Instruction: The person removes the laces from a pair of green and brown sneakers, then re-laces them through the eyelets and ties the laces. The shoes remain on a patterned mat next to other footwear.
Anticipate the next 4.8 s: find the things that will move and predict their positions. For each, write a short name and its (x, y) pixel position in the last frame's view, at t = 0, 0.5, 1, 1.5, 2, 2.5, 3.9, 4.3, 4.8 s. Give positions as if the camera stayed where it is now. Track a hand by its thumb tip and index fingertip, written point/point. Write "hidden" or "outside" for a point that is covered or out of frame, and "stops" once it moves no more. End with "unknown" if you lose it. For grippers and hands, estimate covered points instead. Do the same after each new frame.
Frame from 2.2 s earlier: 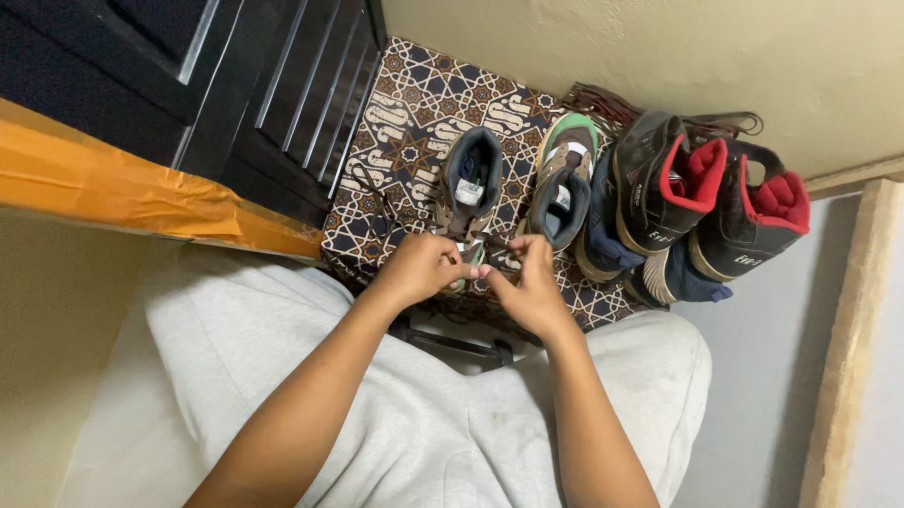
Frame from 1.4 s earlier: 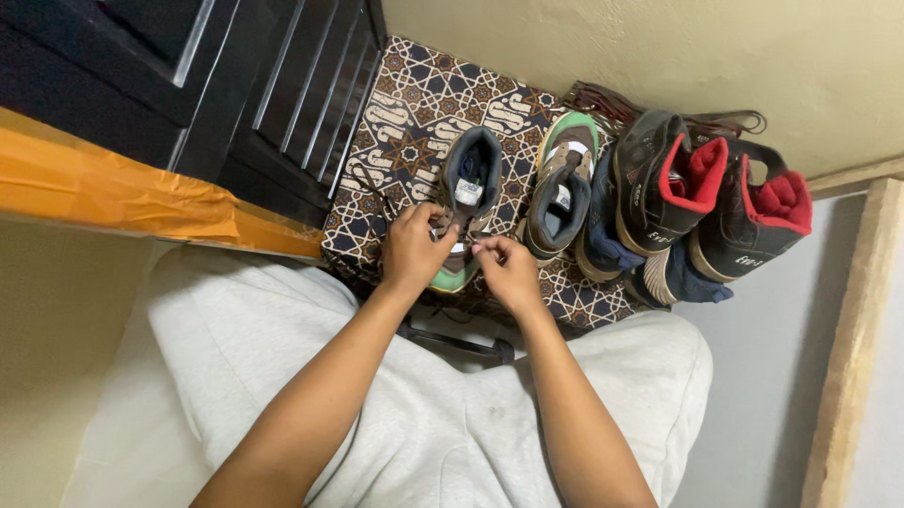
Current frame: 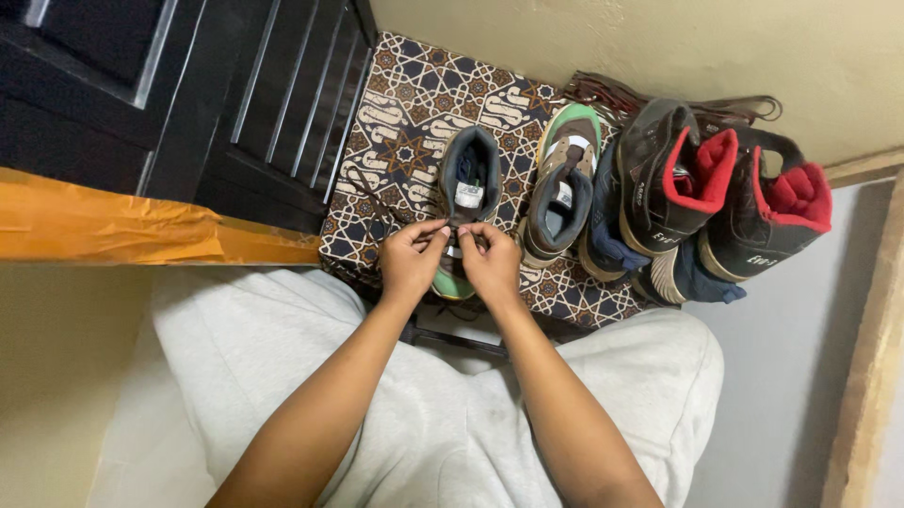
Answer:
brown shoelace: (453, 233) (449, 231) (446, 232) (444, 230) (434, 222) (425, 236) (396, 213) (393, 209) (429, 222)
left hand: (445, 230)/(443, 221) (449, 231)/(441, 222) (442, 232)/(442, 225) (426, 211)/(423, 208) (366, 169)/(363, 165) (339, 172)/(329, 161) (305, 152)/(318, 150) (320, 173)/(325, 163) (433, 250)/(424, 180)
right hand: (462, 230)/(464, 230) (458, 230)/(462, 229) (453, 232)/(454, 228) (461, 250)/(471, 254) (501, 250)/(494, 266) (495, 272)/(488, 255) (458, 307)/(450, 275) (453, 311)/(448, 274) (443, 319)/(428, 274)

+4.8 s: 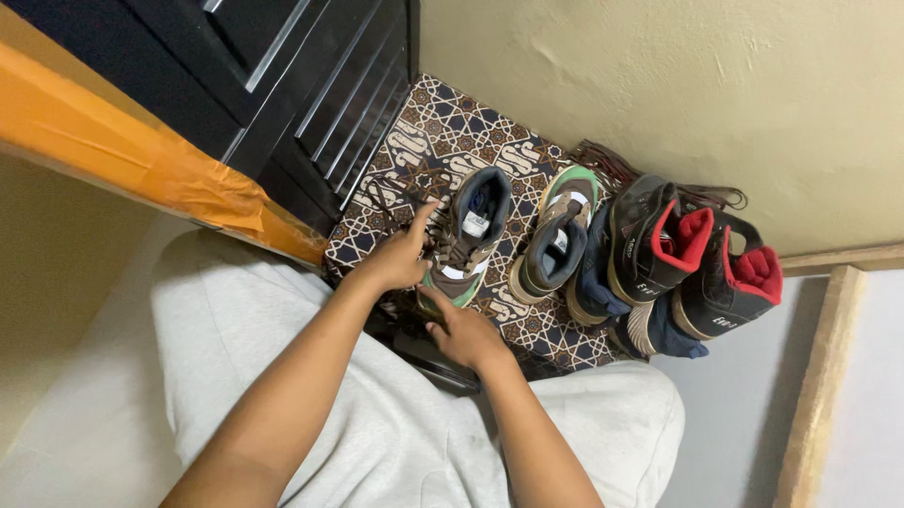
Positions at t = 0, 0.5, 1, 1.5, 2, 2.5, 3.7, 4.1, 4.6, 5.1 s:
green and brown sneaker: (468, 240) (472, 240) (484, 244) (486, 242) (486, 242) (486, 242) (486, 239) (485, 244) (472, 250) (464, 256)
brown shoelace: (431, 240) (444, 246) (456, 270) (481, 289) (465, 291) (438, 259) (459, 256) (456, 249) (460, 255) (459, 267)
left hand: (430, 266)/(433, 201) (438, 257)/(430, 237) (454, 285)/(445, 278) (476, 308)/(484, 296) (456, 301)/(493, 290) (390, 212)/(376, 245) (445, 256)/(447, 255) (450, 248)/(453, 242) (438, 245)/(440, 210) (447, 253)/(449, 243)
right hand: (431, 331)/(423, 286) (437, 329)/(434, 291) (458, 321)/(463, 298) (478, 298)/(488, 279) (459, 308)/(449, 304) (504, 288)/(483, 293) (469, 308)/(512, 274) (455, 312)/(514, 294) (458, 293)/(494, 300) (477, 264)/(490, 268)

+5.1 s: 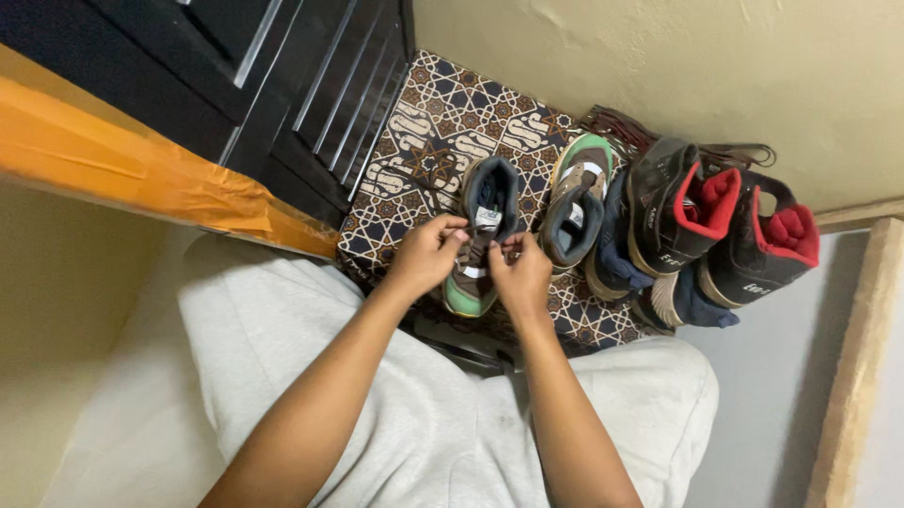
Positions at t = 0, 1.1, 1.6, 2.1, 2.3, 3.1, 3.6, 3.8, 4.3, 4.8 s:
brown shoelace: (476, 247) (482, 248) (490, 249) (490, 249) (490, 250) (491, 248) (496, 249) (501, 252) (525, 262) (512, 251)
left hand: (463, 234)/(464, 224) (480, 239)/(475, 232) (487, 246)/(490, 239) (484, 249)/(490, 243) (484, 248)/(489, 243) (488, 249)/(488, 240) (489, 259)/(496, 236) (483, 271)/(488, 238) (477, 274)/(482, 239) (472, 280)/(451, 230)
right hand: (494, 243)/(507, 245) (490, 251)/(498, 248) (491, 251)/(499, 247) (492, 254)/(502, 250) (493, 253)/(501, 249) (497, 253)/(502, 244) (507, 249)/(508, 249) (526, 248)/(523, 249) (599, 246)/(593, 245) (560, 263)/(571, 249)

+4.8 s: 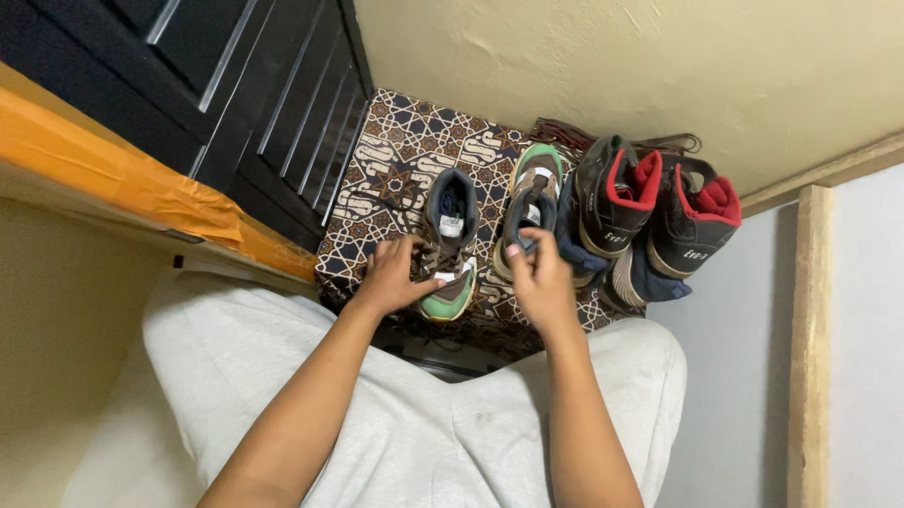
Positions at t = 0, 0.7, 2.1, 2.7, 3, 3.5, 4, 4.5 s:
brown shoelace: (473, 253) (487, 249) (447, 257) (447, 262) (447, 258) (451, 281) (451, 279) (440, 260)
left hand: (442, 285)/(418, 242) (439, 293)/(412, 259) (428, 256)/(426, 254) (418, 265)/(415, 267) (428, 263)/(419, 246) (441, 302)/(448, 301) (434, 298)/(444, 290) (420, 252)/(424, 243)
right hand: (516, 258)/(528, 246) (550, 240)/(544, 263) (470, 260)/(476, 254) (488, 263)/(498, 260) (488, 254)/(490, 250) (458, 277)/(462, 272) (483, 268)/(474, 263) (484, 285)/(476, 262)

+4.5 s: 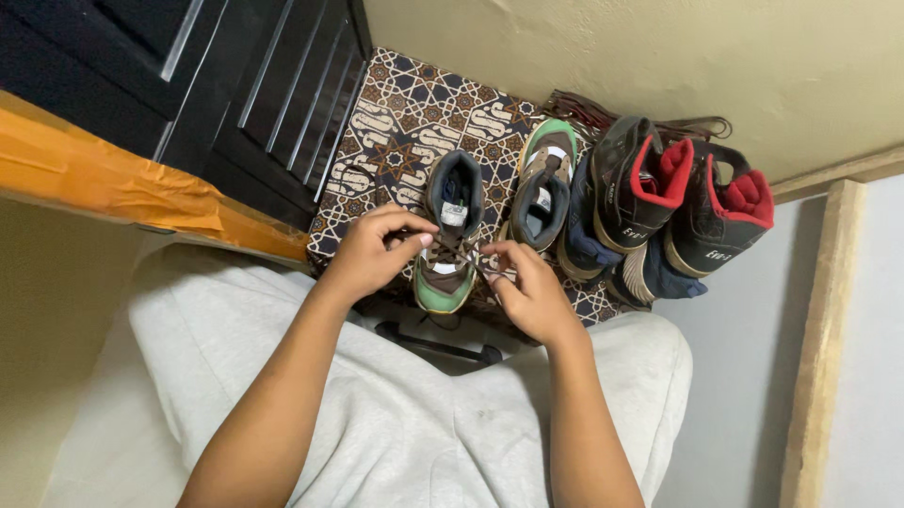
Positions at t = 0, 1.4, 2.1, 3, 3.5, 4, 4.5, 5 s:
brown shoelace: (449, 251) (443, 243) (440, 243) (439, 241) (433, 241) (385, 218) (414, 239) (360, 221)
left hand: (428, 242)/(432, 231) (435, 236)/(430, 233) (431, 238)/(428, 234) (434, 237)/(432, 229) (428, 236)/(427, 233) (342, 187)/(344, 187) (406, 238)/(397, 237) (259, 187)/(275, 206)
right hand: (495, 280)/(488, 253) (457, 238)/(461, 233) (450, 235)/(453, 233) (446, 235)/(448, 231) (436, 240)/(448, 228) (441, 243)/(459, 218) (463, 255)/(468, 223) (466, 271)/(473, 224)

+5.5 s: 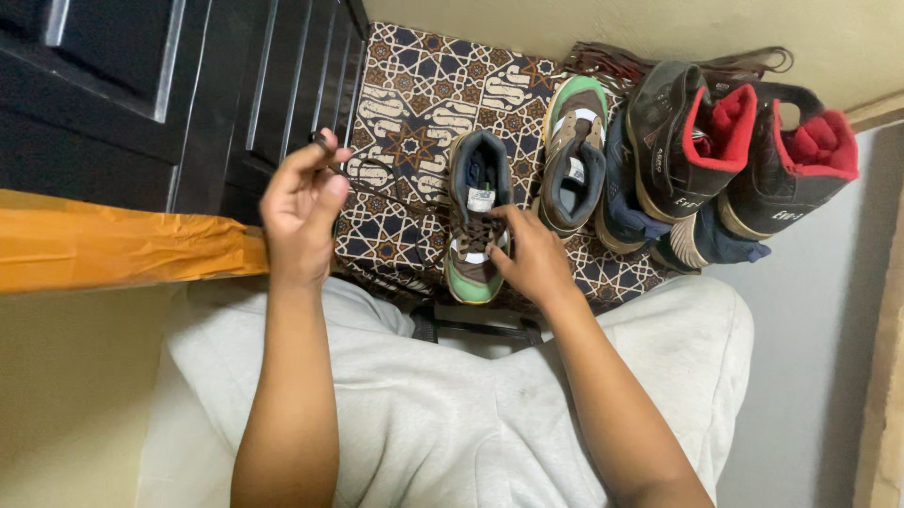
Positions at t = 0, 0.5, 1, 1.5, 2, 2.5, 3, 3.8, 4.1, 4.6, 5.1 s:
brown shoelace: (400, 193) (461, 230) (456, 223) (460, 225) (459, 227) (458, 223) (464, 227) (467, 227) (462, 223) (460, 226) (472, 230)
left hand: (343, 176)/(329, 139) (457, 221)/(450, 209) (431, 214)/(433, 210) (451, 221)/(449, 218) (447, 220)/(439, 217) (447, 219)/(442, 221) (455, 222)/(451, 215) (457, 222)/(461, 216) (461, 213)/(452, 211) (449, 216)/(446, 216) (462, 224)/(446, 218)
right hand: (490, 251)/(494, 213) (484, 235)/(484, 216) (483, 236)/(489, 219) (480, 232)/(487, 221) (483, 227)/(487, 218) (484, 223)/(487, 219) (489, 221)/(494, 217) (480, 225)/(492, 216) (482, 223)/(490, 214) (484, 225)/(488, 214) (510, 240)/(488, 209)

